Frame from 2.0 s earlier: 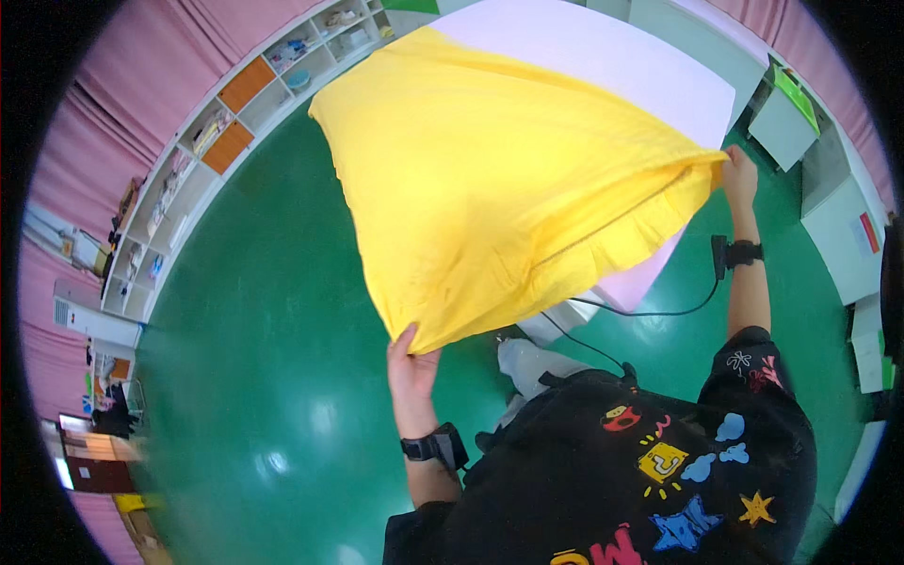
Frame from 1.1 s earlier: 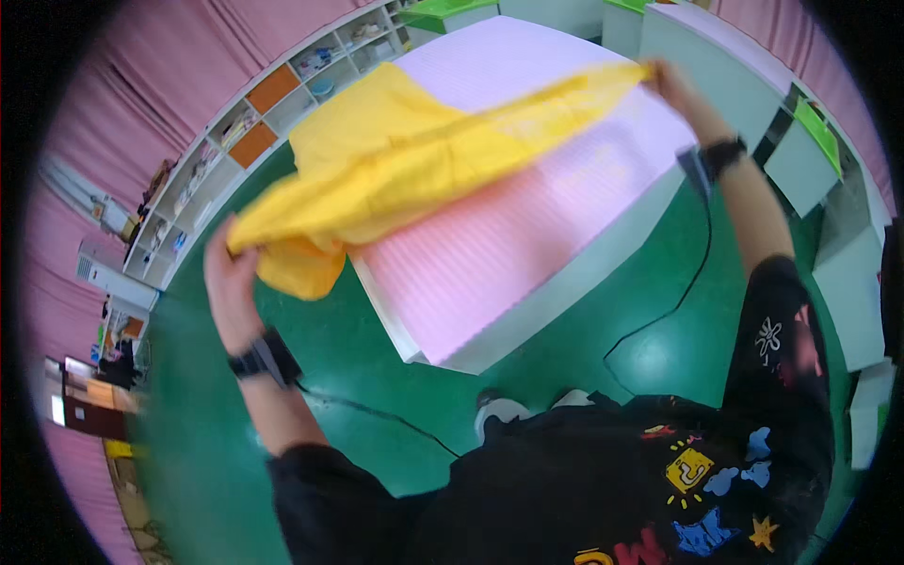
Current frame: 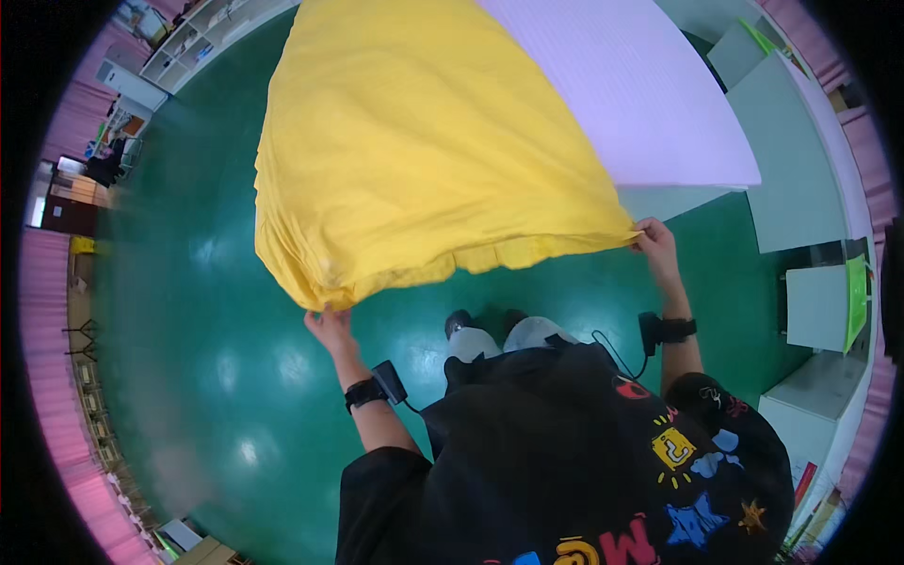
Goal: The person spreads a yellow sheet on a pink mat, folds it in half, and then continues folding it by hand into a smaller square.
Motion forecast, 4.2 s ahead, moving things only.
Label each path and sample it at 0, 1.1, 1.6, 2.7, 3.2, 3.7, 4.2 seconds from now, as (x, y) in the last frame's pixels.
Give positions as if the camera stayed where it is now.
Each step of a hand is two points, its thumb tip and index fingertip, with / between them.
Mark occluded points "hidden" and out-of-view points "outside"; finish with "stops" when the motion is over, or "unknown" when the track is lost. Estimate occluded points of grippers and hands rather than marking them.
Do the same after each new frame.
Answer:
yellow ruffled sheet: (421, 155) (430, 133) (442, 145) (425, 163) (398, 131) (381, 140) (377, 151)
left hand: (317, 300)/(310, 302) (348, 291)/(362, 291) (334, 270)/(344, 260) (275, 283)/(284, 279) (319, 262)/(319, 253) (358, 275)/(352, 259) (320, 280)/(325, 267)
right hand: (635, 228)/(633, 229) (611, 233)/(605, 242) (611, 247)/(604, 246) (658, 198)/(644, 198) (510, 254)/(510, 221) (378, 251)/(378, 239) (352, 302)/(351, 279)

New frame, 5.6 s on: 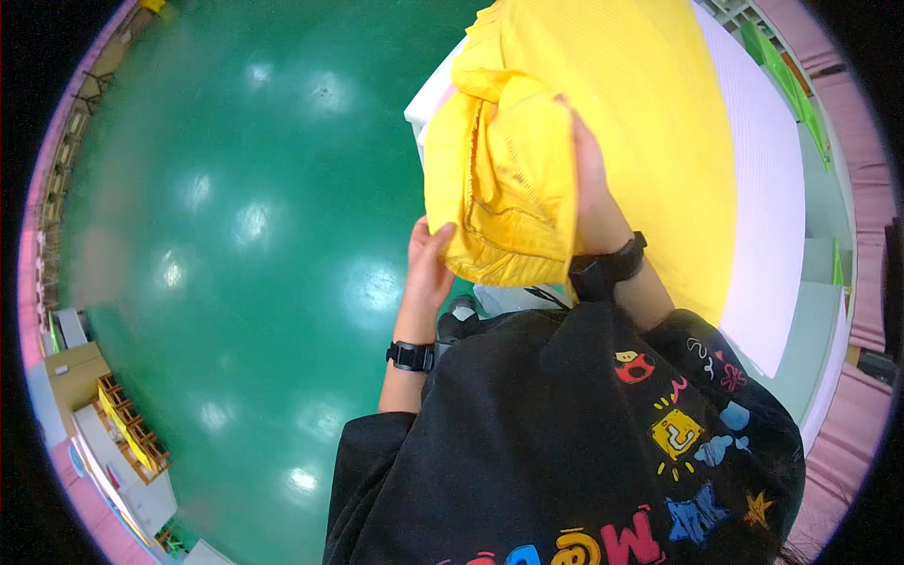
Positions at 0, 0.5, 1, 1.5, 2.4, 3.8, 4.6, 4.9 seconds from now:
yellow ruffled sheet: (593, 120) (582, 128) (606, 133) (597, 140) (594, 124) (614, 116) (595, 137) (595, 145)
left hand: (449, 227)/(449, 210) (434, 230)/(437, 210) (413, 223)/(428, 201) (411, 220)/(435, 199) (400, 190)/(426, 168) (477, 196)/(477, 172) (480, 220)/(487, 210) (437, 186)/(447, 179)
right hand: (561, 108)/(525, 104) (530, 192)/(510, 178) (634, 190)/(610, 183) (657, 202)/(633, 189) (643, 178)/(611, 165) (620, 166)/(578, 160) (468, 300)/(478, 235) (551, 267)/(552, 263)

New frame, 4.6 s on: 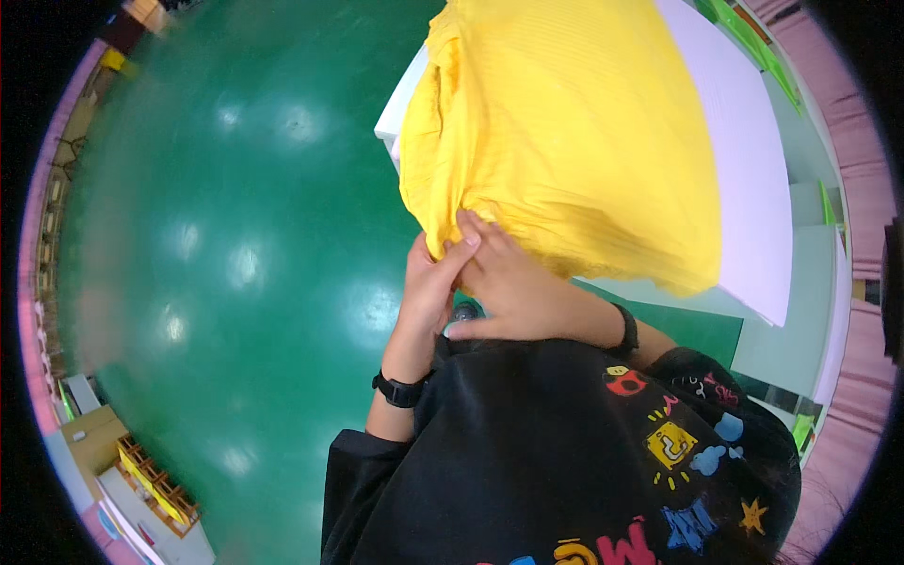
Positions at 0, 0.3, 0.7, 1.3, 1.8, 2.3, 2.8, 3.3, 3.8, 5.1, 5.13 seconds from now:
yellow ruffled sheet: (558, 127) (561, 134) (561, 139) (627, 169) (596, 160) (543, 136) (543, 149) (560, 96) (567, 73) (581, 50) (575, 43)
left hand: (456, 233)/(463, 221) (410, 205)/(419, 196) (377, 228)/(379, 229) (345, 190)/(368, 173) (327, 239)/(346, 221) (373, 261)/(380, 264) (419, 298)/(427, 272) (489, 167)/(522, 123) (409, 102)/(468, 80) (483, 2)/(496, 13) (482, 0)/(497, 13)
right hand: (458, 315)/(457, 249) (538, 266)/(538, 262) (693, 265)/(693, 272) (753, 291)/(741, 279) (729, 283)/(717, 278) (657, 300)/(652, 305) (579, 293)/(584, 303) (647, 229)/(642, 227) (668, 263)/(649, 254) (599, 255)/(589, 267) (608, 258)/(594, 271)

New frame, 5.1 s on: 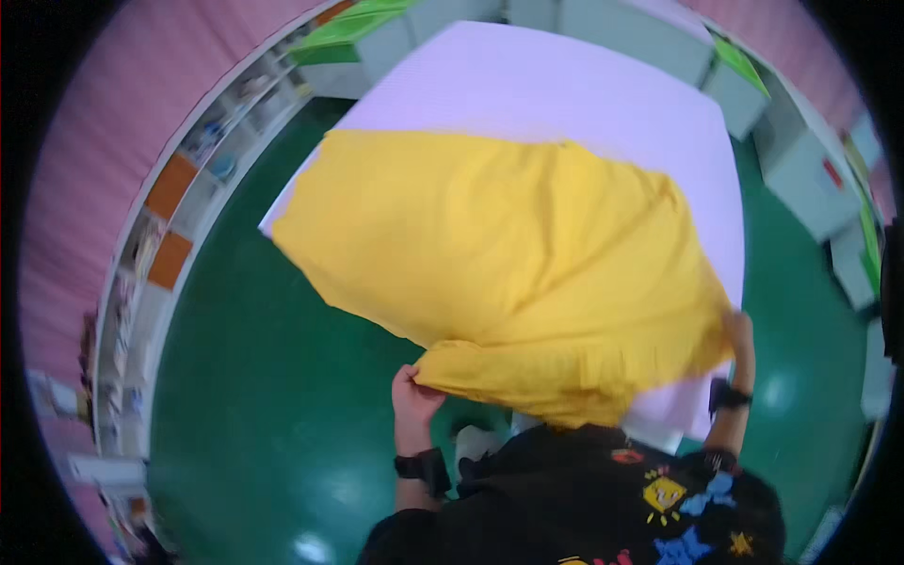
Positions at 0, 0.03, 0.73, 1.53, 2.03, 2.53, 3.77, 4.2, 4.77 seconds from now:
yellow ruffled sheet: (508, 261) (495, 265) (339, 254) (401, 260) (357, 274) (292, 197) (292, 181) (312, 198) (334, 204)
left hand: (415, 373)/(431, 356) (416, 375)/(434, 356) (284, 362)/(303, 347) (318, 318)/(338, 312) (295, 309)/(310, 307) (264, 176)/(267, 165) (280, 162)/(285, 165) (283, 178)/(296, 179) (312, 186)/(313, 184)
right hand: (722, 312)/(724, 321) (728, 307)/(730, 319) (609, 43)/(596, 27) (635, 484)/(640, 482) (665, 426)/(683, 408) (295, 161)/(306, 155) (278, 164)/(282, 168) (302, 173)/(305, 177) (313, 183)/(311, 186)

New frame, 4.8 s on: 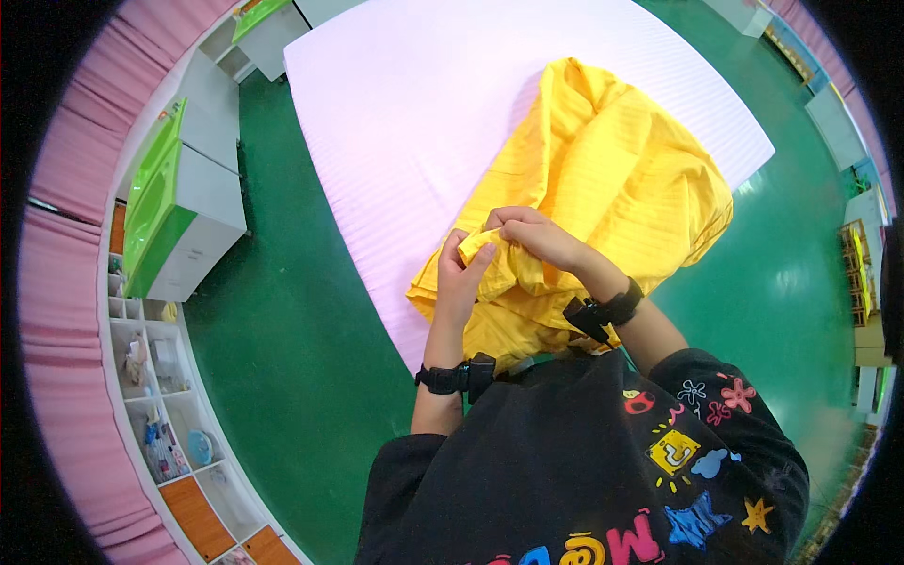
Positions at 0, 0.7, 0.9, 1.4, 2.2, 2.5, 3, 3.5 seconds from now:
yellow ruffled sheet: (586, 205) (581, 198) (567, 208) (636, 264) (684, 278) (741, 267) (615, 381) (531, 531)
left hand: (491, 243)/(480, 244) (438, 251)/(435, 245) (388, 321)/(387, 306) (425, 500)/(424, 472) outside outside/(484, 555) outside/(421, 547) outside
right hand: (503, 231)/(496, 241) (529, 254)/(539, 248) (624, 205)/(630, 186) (713, 217)/(713, 206) (688, 123)/(685, 120) (786, 207)/(779, 198) (813, 368)/(811, 355) (643, 411)/(629, 409)

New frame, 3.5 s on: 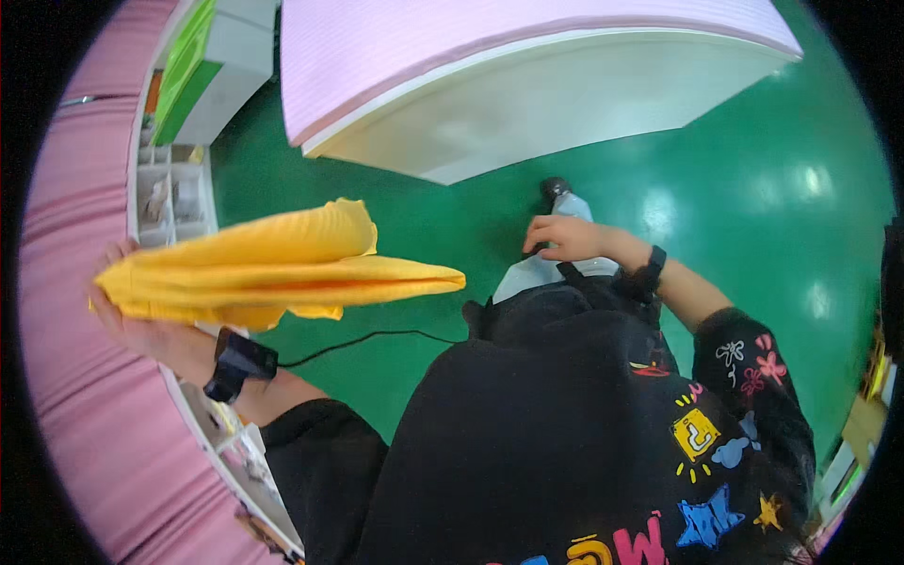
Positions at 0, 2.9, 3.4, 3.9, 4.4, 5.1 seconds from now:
yellow ruffled sheet: (275, 268) outside outside hidden (576, 76) (514, 49)

